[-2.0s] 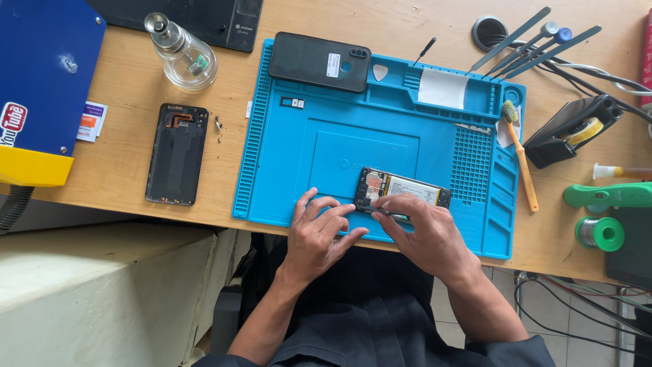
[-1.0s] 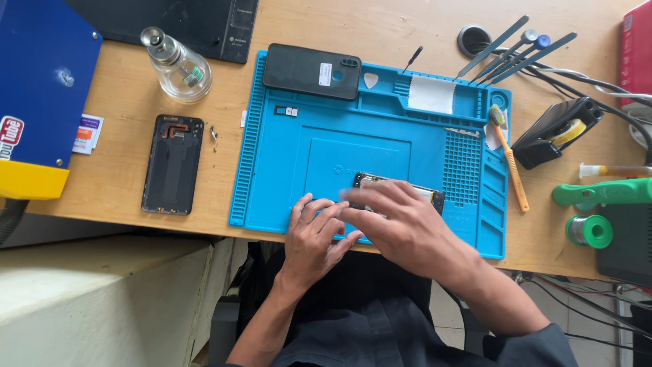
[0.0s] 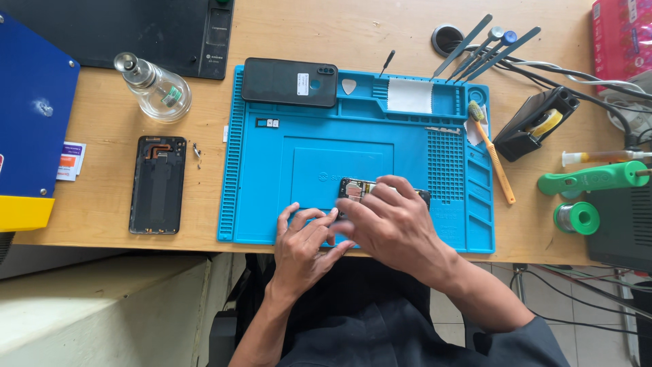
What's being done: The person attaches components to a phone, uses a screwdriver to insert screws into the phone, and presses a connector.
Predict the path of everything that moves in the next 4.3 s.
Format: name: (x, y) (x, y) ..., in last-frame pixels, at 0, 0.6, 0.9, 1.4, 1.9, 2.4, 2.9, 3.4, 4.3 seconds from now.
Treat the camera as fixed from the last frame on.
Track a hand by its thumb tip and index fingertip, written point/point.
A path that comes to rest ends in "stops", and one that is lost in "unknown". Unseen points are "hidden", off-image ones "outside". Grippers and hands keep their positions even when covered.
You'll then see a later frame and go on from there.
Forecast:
silver precision screwdriver with black cap: hidden hidden (372, 213) (540, 193) (533, 182) (428, 211) (427, 216) (425, 219) (420, 220)
left hand: (351, 238)/(330, 245) (352, 239)/(330, 244) (352, 241)/(329, 245) (355, 242)/(331, 243) (356, 243)/(333, 241) (366, 222)/(357, 200) (359, 216)/(360, 209) stops
right hand: (333, 225)/(336, 205) (338, 222)/(328, 208) (368, 218)/(360, 196) (526, 186)/(557, 193) (525, 178)/(559, 188) (415, 216)/(451, 209) (421, 219)/(454, 214) (418, 222)/(453, 216) (413, 224)/(448, 220)

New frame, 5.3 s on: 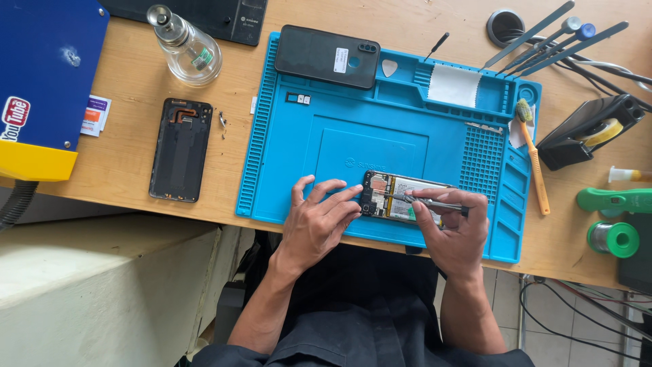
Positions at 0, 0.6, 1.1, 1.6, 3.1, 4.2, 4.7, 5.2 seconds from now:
silver precision screwdriver with black cap: (428, 203) (412, 209) (409, 207) (411, 205) (380, 208) hidden hidden (374, 204)
right hand: (414, 205)/(442, 197) (398, 211)/(422, 202) (396, 210)/(419, 203) (402, 206)/(427, 197) (386, 213)/(382, 213) (359, 214)/(365, 190) (359, 215)/(356, 194) (368, 213)/(355, 186)

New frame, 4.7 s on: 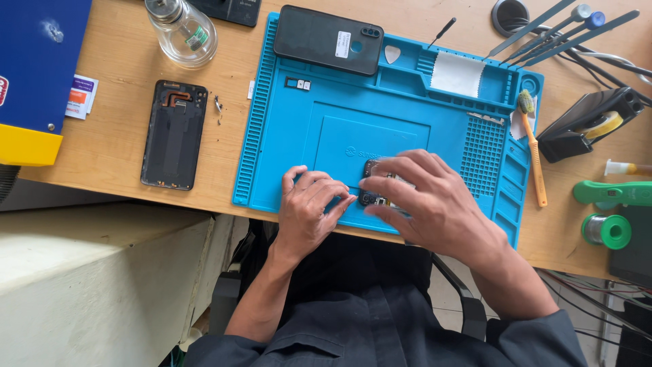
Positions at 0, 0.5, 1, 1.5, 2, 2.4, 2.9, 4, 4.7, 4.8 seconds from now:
silver precision screwdriver with black cap: hidden (377, 194) (388, 200) (387, 200) (389, 201) (389, 202) (389, 201) (402, 163) (389, 155) (384, 155)
left hand: (354, 195)/(349, 195) (354, 195)/(349, 197) (353, 196)/(348, 196) (354, 195)/(346, 198) (353, 196)/(347, 198) (353, 197)/(347, 198) (354, 197)/(346, 199) (374, 226)/(352, 213) stops
right hand: (362, 206)/(358, 184) (371, 204)/(359, 176) (377, 206)/(391, 192) (375, 205)/(388, 191) (379, 205)/(394, 191) (377, 207)/(395, 194) (375, 204)/(393, 192) (389, 168)/(398, 154) (378, 155)/(377, 136) (370, 166)/(376, 130)

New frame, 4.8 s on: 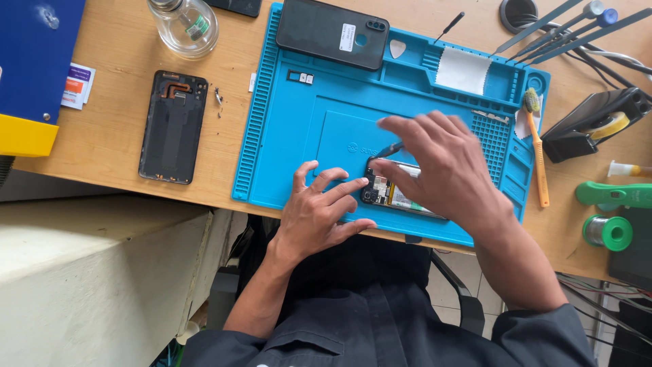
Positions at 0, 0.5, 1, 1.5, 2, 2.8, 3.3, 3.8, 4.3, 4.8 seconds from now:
silver precision screwdriver with black cap: (388, 152) (390, 153) (398, 154) (399, 171) (395, 173) (387, 177) (394, 176) (401, 176) (388, 173) (380, 175)
right hand: (373, 163)/(380, 126) (374, 158)/(372, 131) (392, 163)/(388, 140) (393, 175)/(396, 164) (372, 195)/(372, 172) (382, 182)/(381, 165) (390, 184)/(382, 169) (392, 180)/(401, 170) (388, 182)/(392, 170) (372, 188)/(379, 165)

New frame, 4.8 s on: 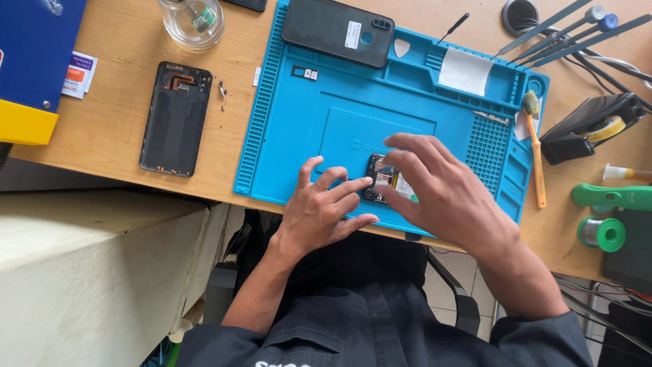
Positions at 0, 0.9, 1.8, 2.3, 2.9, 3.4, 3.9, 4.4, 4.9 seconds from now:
silver precision screwdriver with black cap: (385, 171) (387, 169) (400, 181) (386, 183) hidden hidden hidden (398, 176) (398, 178)
right hand: (376, 184)/(384, 161) (394, 176)/(396, 172) (401, 190)/(409, 180) (389, 190)/(395, 183) (387, 191)/(383, 177) (382, 188)/(380, 178) (377, 177)/(396, 164) (370, 192)/(395, 162) (375, 189)/(384, 161)

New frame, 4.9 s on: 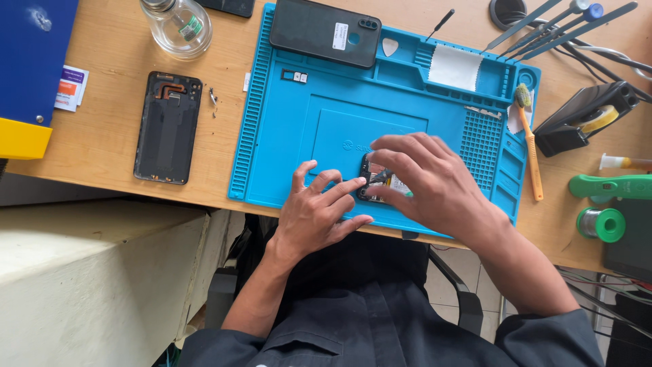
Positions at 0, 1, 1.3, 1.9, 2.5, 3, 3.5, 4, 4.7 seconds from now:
opened phone with exposed battery: (406, 183) (406, 183) (409, 185) (424, 209) (442, 225) (443, 232) (442, 233) (440, 238) (442, 239)
silver precision screwdriver with black cap: (380, 178) (437, 146) (443, 156) stops
left hand: (374, 218)/(346, 209) (373, 203)/(366, 180) (370, 198)/(370, 185) (400, 219)/(400, 185) (412, 236)/(415, 208) (413, 238)/(416, 211) (415, 240)/(415, 219) stops
right hand: (365, 190)/(372, 161) (420, 170)/(423, 146) (393, 205)/(407, 160) (419, 222)/(429, 199) (428, 234)/(441, 229) (419, 238)/(438, 229) (423, 241)/(438, 227) stops

